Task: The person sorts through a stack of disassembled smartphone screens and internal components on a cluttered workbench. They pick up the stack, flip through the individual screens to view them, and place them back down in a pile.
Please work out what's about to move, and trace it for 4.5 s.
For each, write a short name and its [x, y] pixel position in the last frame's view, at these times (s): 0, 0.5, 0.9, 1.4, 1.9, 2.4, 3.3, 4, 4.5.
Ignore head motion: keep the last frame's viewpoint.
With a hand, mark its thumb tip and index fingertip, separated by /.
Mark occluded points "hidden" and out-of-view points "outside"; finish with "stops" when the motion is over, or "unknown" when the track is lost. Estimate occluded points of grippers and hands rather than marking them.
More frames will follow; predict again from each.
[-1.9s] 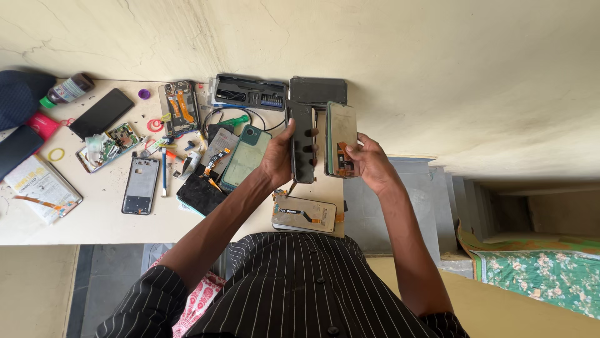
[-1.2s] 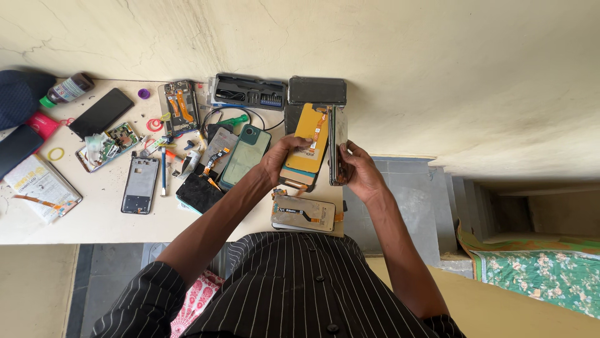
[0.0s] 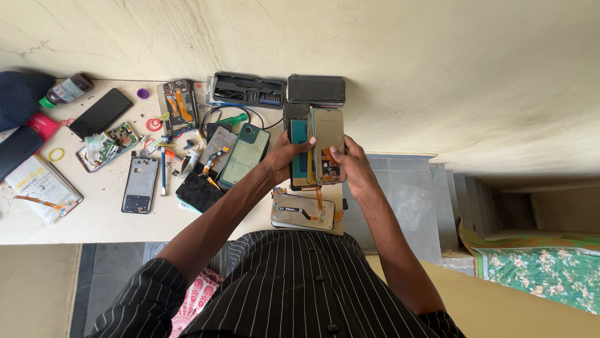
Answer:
left hand: [316, 141]/[318, 133] [301, 139]/[308, 123] [313, 142]/[313, 132] [313, 142]/[316, 135] [313, 145]/[314, 137] [314, 146]/[316, 138] [304, 127]/[317, 134] [284, 118]/[313, 122] [306, 133]/[311, 128]
right hand: [330, 146]/[328, 135] [359, 140]/[351, 137] [340, 147]/[335, 139] [337, 145]/[334, 133] [336, 144]/[334, 134] [336, 145]/[334, 135] [340, 147]/[340, 135] [354, 150]/[351, 138] [341, 157]/[338, 143]

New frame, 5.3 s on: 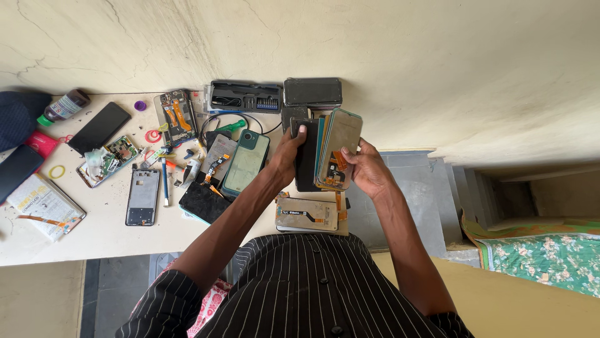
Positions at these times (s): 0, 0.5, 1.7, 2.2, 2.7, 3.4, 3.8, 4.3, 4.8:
stack of phone screens with beige, yellow and teal backs: [326, 151] [323, 154] [318, 157] [321, 158] [325, 146] [305, 153] [305, 154] [306, 162] [305, 162]
left hand: [303, 130]/[309, 129] [289, 122]/[321, 133] [287, 123]/[310, 124] [288, 117]/[312, 121] [277, 111]/[301, 107] [302, 133]/[298, 127] [302, 122]/[295, 118] [289, 126]/[295, 128] [278, 123]/[288, 128]
right hand: [344, 151]/[343, 136] [341, 152]/[337, 144] [319, 160]/[327, 140] [324, 159]/[327, 140] [350, 147]/[345, 134] [301, 185]/[319, 134] [303, 186]/[320, 143] [317, 210]/[301, 160] [309, 209]/[302, 161]

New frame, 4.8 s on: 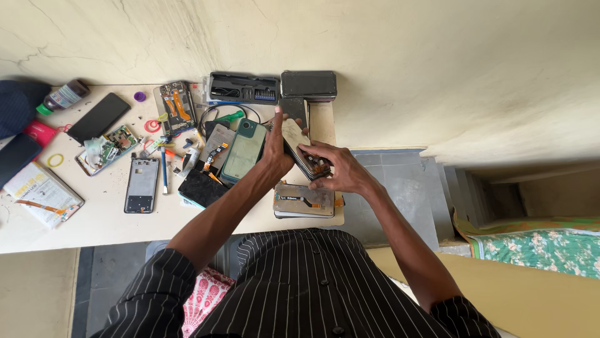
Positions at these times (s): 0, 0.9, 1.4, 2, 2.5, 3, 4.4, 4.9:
stack of phone screens with beige, yellow and teal backs: [305, 150] [315, 153] [319, 152] [318, 153] [316, 154] [311, 174] [302, 179] [301, 176]
left hand: [278, 112]/[287, 119] [306, 133]/[301, 113] [305, 132]/[304, 119] [300, 123]/[309, 116] [292, 120]/[304, 115] [302, 166]/[294, 163] [297, 175]/[280, 171] [290, 180]/[274, 174]
right hand: [309, 195]/[302, 149] [318, 168]/[325, 149] [319, 164]/[326, 146] [318, 170]/[324, 147] [313, 175]/[321, 149] [336, 196]/[328, 173] [313, 206]/[308, 177] [305, 227]/[300, 187]

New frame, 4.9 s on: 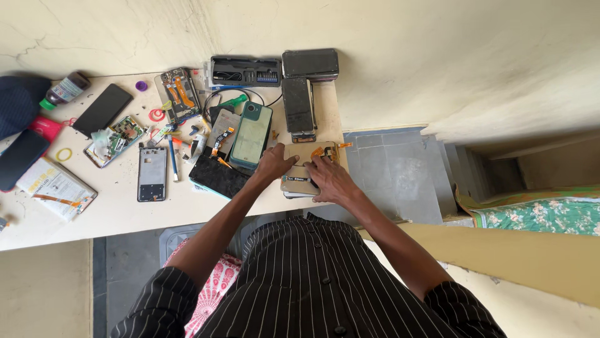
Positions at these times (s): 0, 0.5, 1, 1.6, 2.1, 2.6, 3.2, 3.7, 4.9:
beige screen with black ribbon cable: [307, 180] [305, 180] [306, 153] [305, 157] [305, 155] hidden hidden hidden hidden
white-backed screen with orange ribbon cable: hidden hidden [308, 188] [308, 188] [307, 182] [313, 152] [306, 154] [306, 156] [317, 156]
left hand: [298, 158]/[282, 153] [280, 167]/[275, 163] [284, 161]/[278, 161] [290, 171]/[283, 161] [289, 171]/[282, 165] [285, 152]/[278, 158] [290, 163]/[279, 142] [299, 158]/[276, 148] [309, 171]/[290, 159]
right hand: [316, 203]/[309, 164] [316, 199]/[309, 166] [322, 168]/[311, 140] [318, 206]/[297, 164] [316, 201]/[309, 169] [320, 173]/[319, 139] [331, 162]/[330, 139] [329, 155]/[333, 150] [339, 172]/[346, 154]

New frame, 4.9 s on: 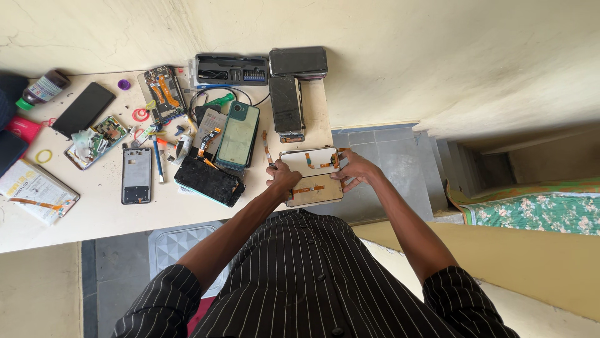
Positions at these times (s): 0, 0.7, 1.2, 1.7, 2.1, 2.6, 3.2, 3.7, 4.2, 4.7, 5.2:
thick stack of black phone screens: [286, 106] [286, 106] [290, 108] [288, 110] [288, 115] [295, 101] [287, 115] [292, 114] [298, 116] [298, 114] [301, 112]
left hand: [301, 176]/[282, 163] [290, 137]/[271, 126] [293, 105]/[284, 114] [292, 109]/[284, 117] [289, 111]/[282, 120] [277, 82]/[298, 88] [280, 97]/[299, 99] [288, 104]/[295, 106] [305, 108]/[304, 112] [299, 106]/[302, 112] [294, 109]/[298, 111]
right hand: [332, 177]/[339, 158] [319, 133]/[328, 137] [294, 110]/[301, 122] [295, 114]/[299, 120] [291, 122]/[296, 122] [302, 107]/[299, 109] [296, 129]/[306, 101] [321, 119]/[311, 107] [323, 119]/[317, 107] [330, 119]/[325, 108] [328, 112]/[329, 99]

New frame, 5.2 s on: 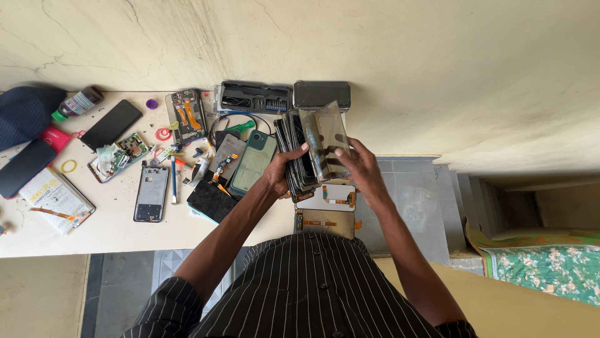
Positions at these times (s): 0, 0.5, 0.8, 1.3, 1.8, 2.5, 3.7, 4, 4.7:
thick stack of black phone screens: [312, 149] [310, 152] [316, 151] [313, 153] [317, 153] [316, 156] [312, 156] [315, 156] [312, 163]
left hand: [305, 148]/[310, 148] [311, 149]/[316, 150] [295, 142]/[309, 151] [312, 147]/[317, 150] [299, 138]/[313, 147] [297, 149]/[312, 153] [291, 151]/[312, 153] [304, 157]/[312, 156] [305, 153]/[315, 157]
right hand: [339, 153]/[341, 139] [341, 157]/[343, 139] [352, 153]/[347, 138] [315, 172]/[340, 133] [346, 157]/[342, 138] [334, 161]/[349, 139] [351, 158]/[346, 147] [346, 158]/[344, 142] [334, 168]/[338, 152]

